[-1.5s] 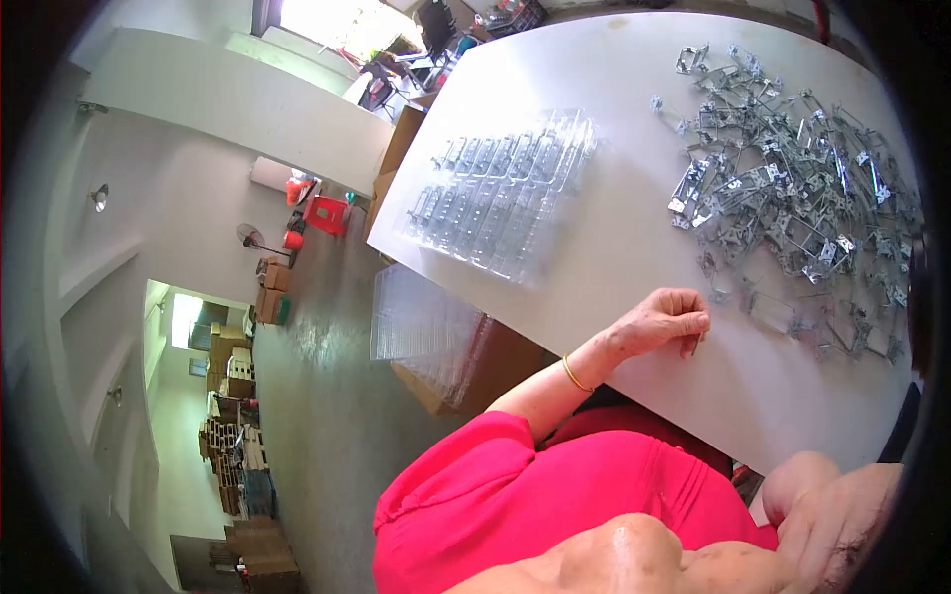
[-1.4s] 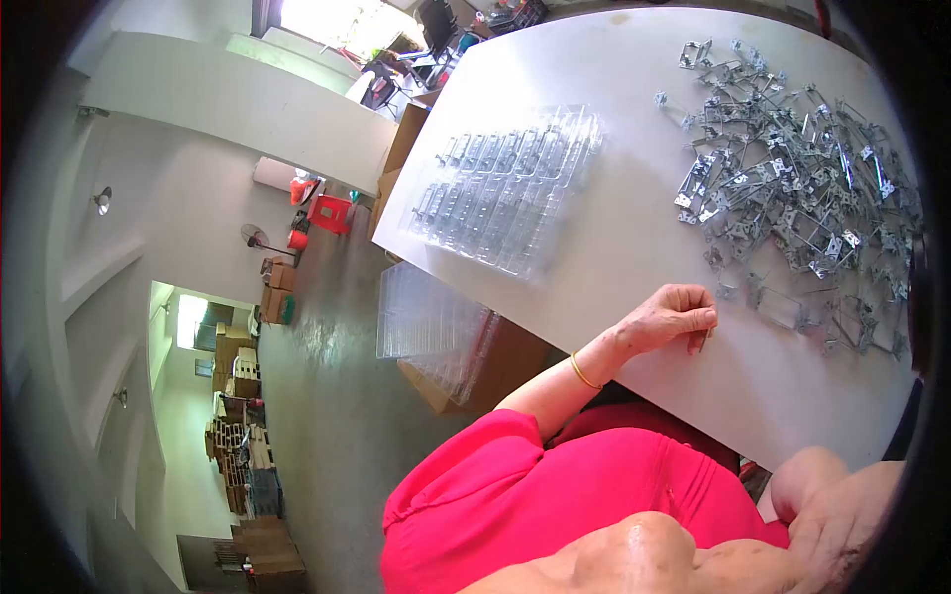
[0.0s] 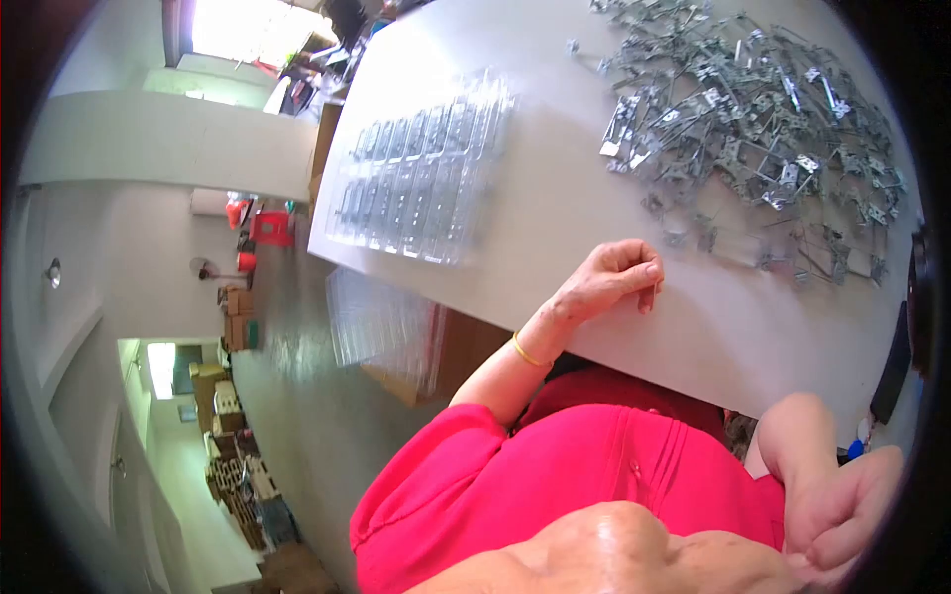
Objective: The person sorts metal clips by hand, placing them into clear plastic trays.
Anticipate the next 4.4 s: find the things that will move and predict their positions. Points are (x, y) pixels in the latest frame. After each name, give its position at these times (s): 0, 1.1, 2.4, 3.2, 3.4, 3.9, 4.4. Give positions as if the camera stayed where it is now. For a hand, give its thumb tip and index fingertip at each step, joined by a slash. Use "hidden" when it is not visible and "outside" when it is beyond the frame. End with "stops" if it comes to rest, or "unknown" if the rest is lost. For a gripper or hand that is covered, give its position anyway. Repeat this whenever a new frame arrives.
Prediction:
thin metal pin tool: (652, 298) (658, 243) (783, 182) (743, 197) (731, 205) (730, 208) (720, 216)
metal clip with end plates: hidden hidden (716, 216) (687, 227) (690, 225) (692, 231) (698, 242)
left hand: (654, 270)/(653, 283) (646, 214)/(649, 222) (688, 194)/(702, 212) (671, 206)/(662, 240) (673, 212)/(667, 244) (683, 231)/(687, 255) (689, 257)/(682, 263)

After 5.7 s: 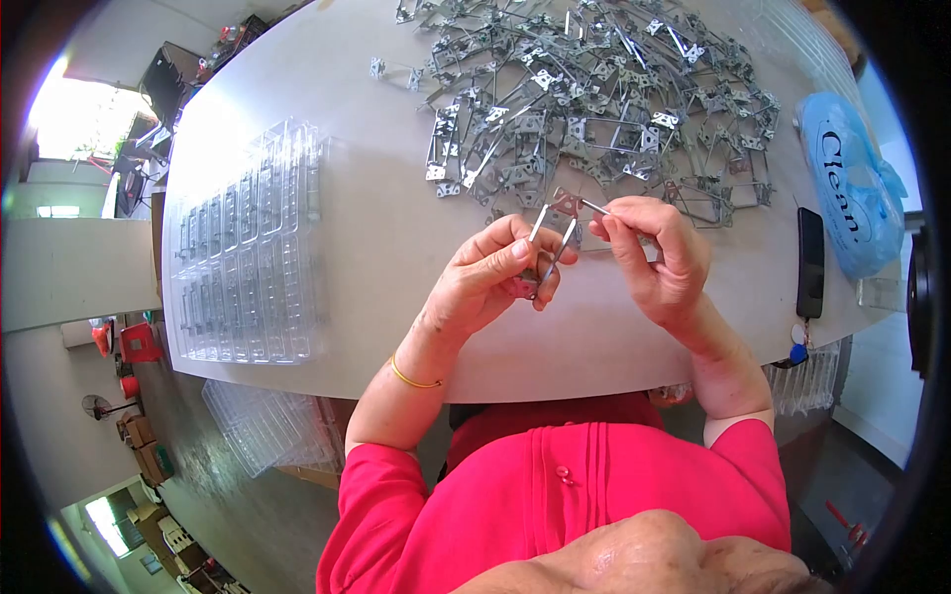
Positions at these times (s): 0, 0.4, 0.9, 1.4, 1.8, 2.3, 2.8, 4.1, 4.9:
thin metal pin tool: (597, 209) (590, 211) (597, 230) (618, 265) (600, 221) (596, 224) (577, 240) stops
metal clip with end plates: (548, 242) (559, 247) (563, 263) (578, 312) (553, 251) (558, 259) (557, 271) (541, 277) (541, 278)
left hand: (520, 238)/(524, 258) (550, 265)/(546, 280) (550, 281)/(542, 293) (567, 324)/(556, 323) (527, 246)/(531, 263) (544, 260)/(543, 275) (540, 254)/(550, 266) (533, 252)/(570, 261) (546, 257)/(571, 263)
right hand: (611, 222)/(621, 217) (607, 222)/(611, 223) (607, 246)/(583, 222) (618, 222)/(614, 241) (631, 215)/(636, 207) (597, 238)/(611, 236) (595, 243)/(603, 236) (599, 254)/(593, 238) (598, 255)/(594, 245)

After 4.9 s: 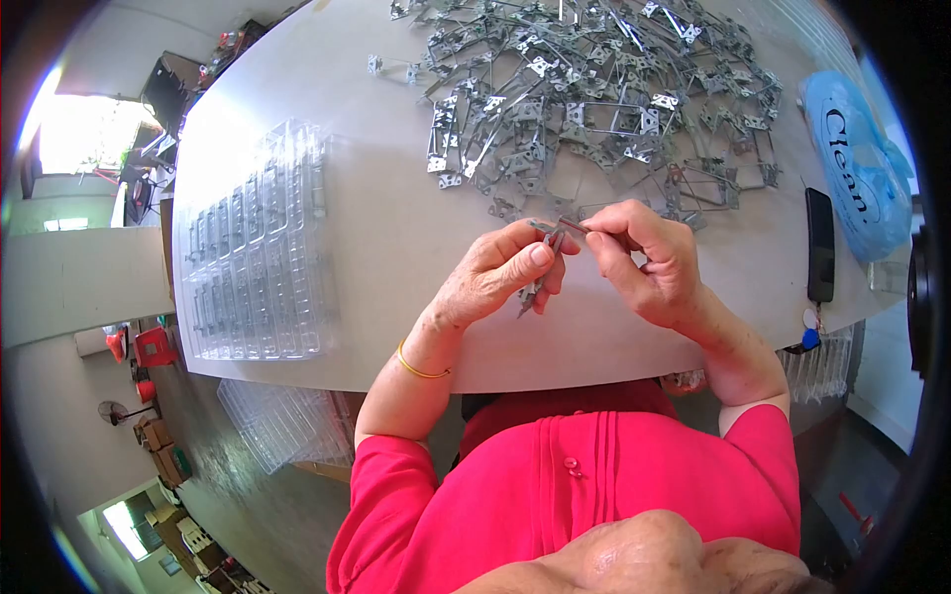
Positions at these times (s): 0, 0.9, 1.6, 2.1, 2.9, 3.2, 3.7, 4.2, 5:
thin metal pin tool: (576, 227) (575, 261) (590, 220) (581, 220) (579, 235) (590, 252) (606, 280) (598, 233) (579, 237)
metal clip with end plates: (542, 264) (572, 271) (545, 267) (548, 266) (564, 255) (567, 272) (579, 295) (558, 292) (544, 269)
left hand: (546, 243)/(574, 249) (581, 288)/(566, 270) (528, 233)/(579, 253) (537, 247)/(582, 255) (569, 275)/(579, 265) (570, 292)/(580, 279) (584, 321)/(590, 299) (566, 295)/(586, 300) (552, 255)/(574, 252)
right hand: (599, 239)/(594, 229) (586, 249)/(590, 254) (604, 232)/(606, 217) (597, 233)/(594, 217) (590, 247)/(558, 230) (594, 242)/(567, 248) (591, 254)/(598, 257) (606, 204)/(610, 216) (591, 248)/(599, 237)

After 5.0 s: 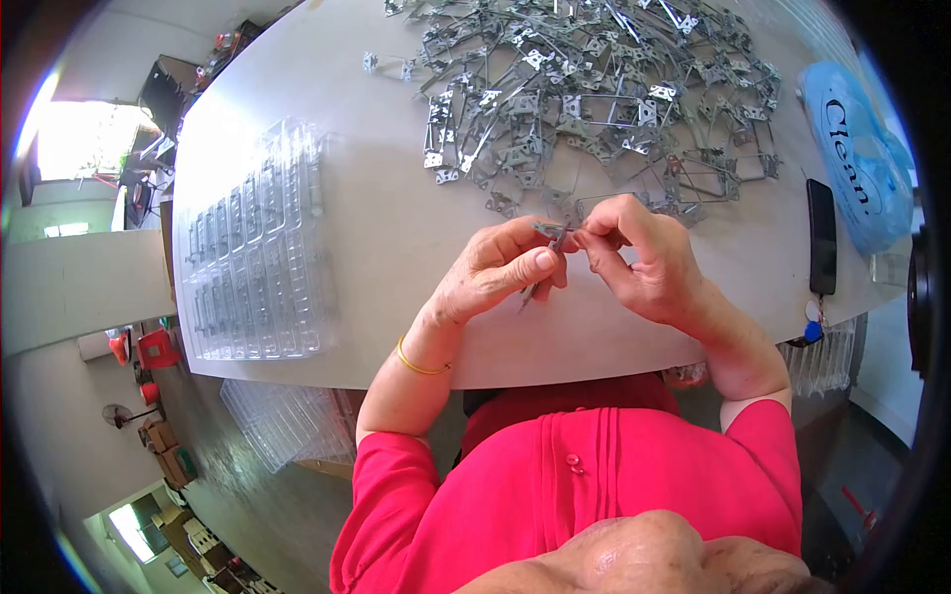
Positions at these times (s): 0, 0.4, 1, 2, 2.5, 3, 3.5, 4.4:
thin metal pin tool: (576, 230) (584, 239) (575, 228) (563, 232) (550, 306) (448, 377) (448, 369) (451, 366)
metal clip with end plates: (542, 263) (555, 245) (555, 262) (545, 230) (492, 232) (267, 320) (277, 307) (279, 315)
left hand: (550, 249)/(573, 246) (565, 266)/(565, 230) (570, 282)/(571, 228) (543, 235)/(537, 231) (480, 242)/(475, 235) (264, 357)/(265, 349) (278, 337)/(282, 334) (380, 254)/(372, 250)
right hand: (589, 241)/(597, 230) (594, 249)/(592, 246) (588, 237)/(587, 233) (577, 232)/(573, 226) (529, 294)/(521, 294) (462, 376)/(458, 374) (463, 370)/(460, 367) (469, 370)/(467, 365)

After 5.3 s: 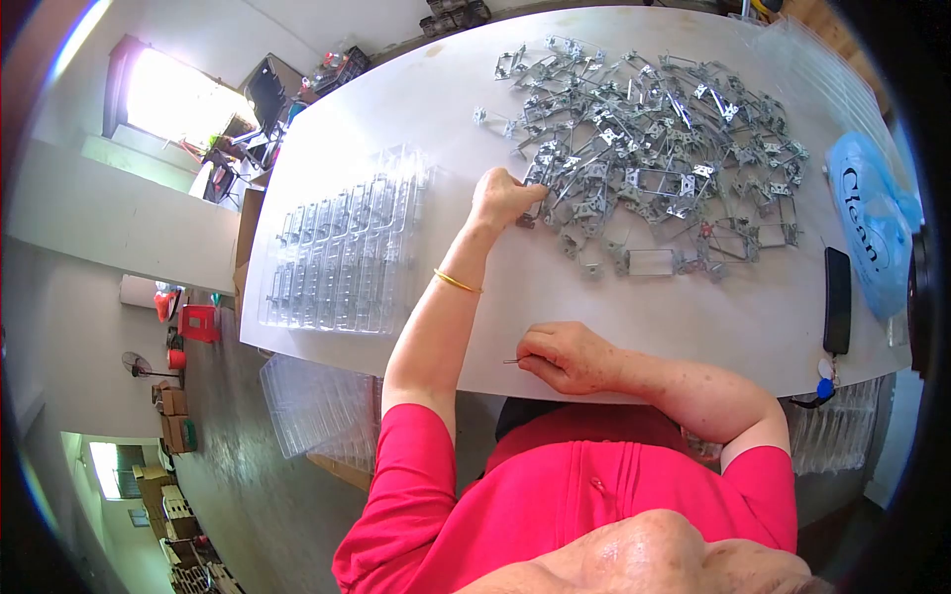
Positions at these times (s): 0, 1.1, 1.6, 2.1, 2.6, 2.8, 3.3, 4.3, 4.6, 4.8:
thin metal pin tool: (514, 361) (621, 198) (614, 202) (596, 223) (596, 229) (595, 229) (605, 234) (612, 220) (597, 228) (597, 226)
metal clip with end plates: (533, 189) (560, 245) (575, 237) (559, 245) (573, 245) (568, 246) (567, 242) (557, 250) stops
left hand: (545, 193)/(520, 211) (579, 256)/(564, 225) (585, 255)/(573, 218) (542, 217)/(591, 250) (561, 232)/(589, 252) (557, 229)/(586, 250) (564, 243)/(576, 244) (543, 227)/(584, 260) stops
right hand: (529, 367)/(531, 360) (621, 214)/(621, 211) (615, 217)/(616, 216) (606, 236)/(607, 239) (605, 239)/(606, 245) (606, 240)/(606, 245) (599, 243)/(603, 230) (628, 218)/(627, 215) (609, 238)/(611, 230) (610, 237)/(613, 232)

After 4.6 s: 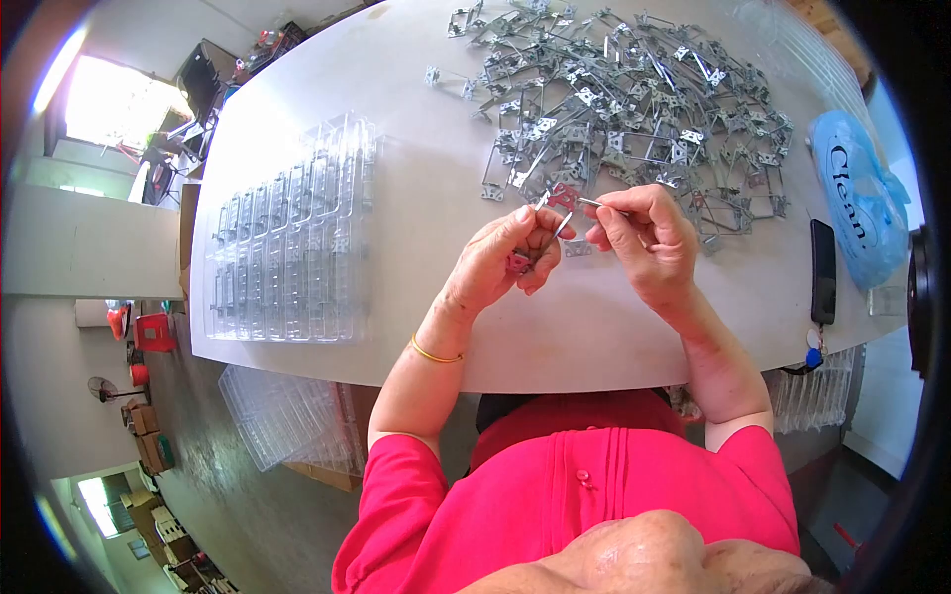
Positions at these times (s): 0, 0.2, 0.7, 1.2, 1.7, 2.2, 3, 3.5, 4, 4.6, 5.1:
thin metal pin tool: (593, 203) (591, 201) (589, 208) (601, 237) (605, 206) (583, 217) (578, 218) (574, 208) (574, 218) (575, 222) (576, 226)
metal clip with end plates: (544, 229) (545, 230) (562, 224) (566, 241) (550, 243) (543, 234) (557, 246) (529, 214) (547, 252) (541, 243) (562, 244)
left hand: (524, 201)/(572, 235) (529, 205)/(570, 232) (555, 222)/(571, 236) (555, 235)/(571, 255) (543, 220)/(571, 254) (533, 208)/(565, 237) (548, 222)/(570, 237) (521, 230)/(553, 194) (540, 232)/(576, 243) (547, 230)/(568, 245) (567, 256)/(566, 255)
right hand: (608, 216)/(610, 206) (607, 213)/(611, 208) (600, 207)/(594, 209) (603, 205)/(593, 223) (627, 180)/(622, 193) (597, 225)/(604, 216) (593, 225)/(597, 215) (587, 219)/(590, 218) (593, 232)/(590, 234) (594, 237)/(593, 243) (587, 232)/(581, 222)

